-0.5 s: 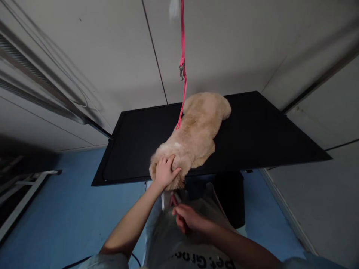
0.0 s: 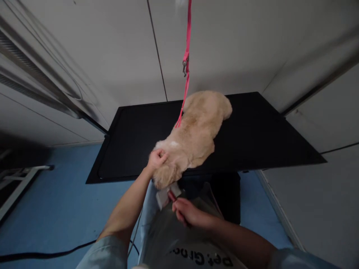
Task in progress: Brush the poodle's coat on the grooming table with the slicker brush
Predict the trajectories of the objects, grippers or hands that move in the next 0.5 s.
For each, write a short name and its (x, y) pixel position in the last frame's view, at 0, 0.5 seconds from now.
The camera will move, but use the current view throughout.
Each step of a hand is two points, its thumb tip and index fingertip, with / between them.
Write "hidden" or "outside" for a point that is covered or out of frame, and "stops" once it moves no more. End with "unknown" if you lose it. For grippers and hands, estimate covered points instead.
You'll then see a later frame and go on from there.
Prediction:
red-handled slicker brush: (172, 198) (162, 208)
right hand: (173, 202)/(173, 208) (167, 206)/(168, 212)

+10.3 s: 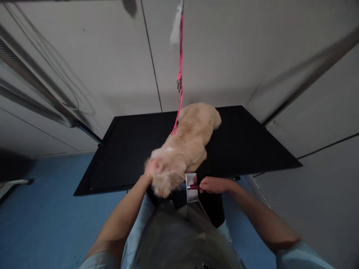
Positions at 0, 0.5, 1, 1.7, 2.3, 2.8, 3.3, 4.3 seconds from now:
red-handled slicker brush: (194, 187) (173, 224) (167, 206) (172, 201) (168, 218) (173, 206) (177, 214) (176, 210)
right hand: (198, 184)/(200, 191) (176, 211)/(177, 221) (170, 205)/(169, 213) (167, 207)/(169, 211) (169, 219)/(171, 224) (172, 211)/(173, 215) (181, 226)/(181, 230) (177, 217)/(178, 221)

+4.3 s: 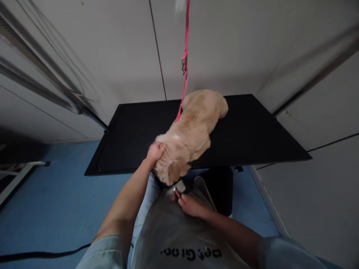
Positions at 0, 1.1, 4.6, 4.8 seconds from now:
red-handled slicker brush: (177, 193) (179, 169) (190, 199) (187, 183)
left hand: (164, 144)/(160, 149) (168, 149)/(161, 153) (184, 166)/(185, 166) (185, 165)/(186, 166)
right hand: (177, 198)/(179, 203) (180, 182)/(180, 187) (190, 204)/(191, 209) (189, 196)/(189, 201)

